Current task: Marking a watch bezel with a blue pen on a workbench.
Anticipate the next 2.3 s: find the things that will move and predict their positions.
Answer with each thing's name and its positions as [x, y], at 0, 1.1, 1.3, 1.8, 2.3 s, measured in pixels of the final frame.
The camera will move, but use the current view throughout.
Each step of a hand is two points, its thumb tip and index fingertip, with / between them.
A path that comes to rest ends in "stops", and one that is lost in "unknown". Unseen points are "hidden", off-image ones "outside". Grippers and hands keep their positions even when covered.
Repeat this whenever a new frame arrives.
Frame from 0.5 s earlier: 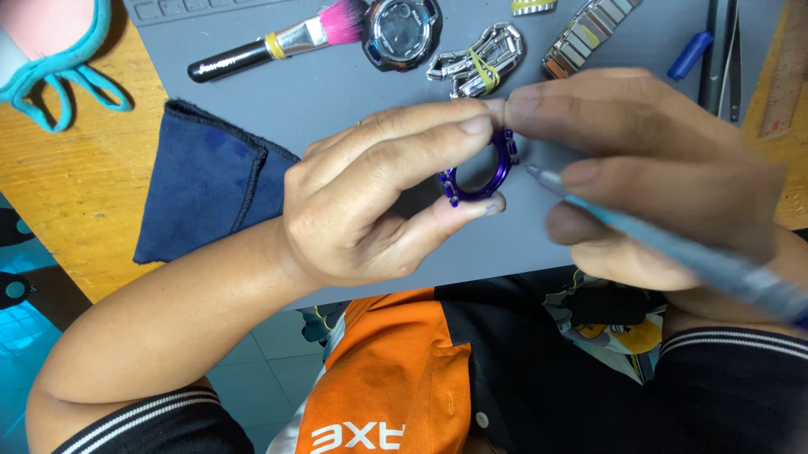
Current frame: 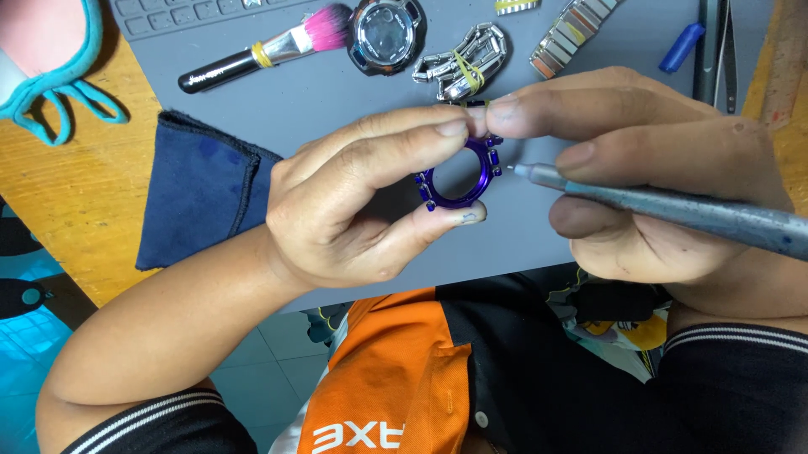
purple watch bezel: [458, 174] [480, 213] stops
gray and blue pen: [669, 208] [665, 226] [654, 250] [649, 262] [637, 263]
left hand: [480, 214]/[450, 132] [468, 262]/[493, 174] [474, 260]/[504, 174] [479, 263]/[504, 178] [472, 261]/[496, 178]
right hand: [550, 216]/[562, 160] [545, 240]/[565, 184] [522, 241]/[540, 205] [503, 237]/[525, 214] [503, 239]/[522, 211]

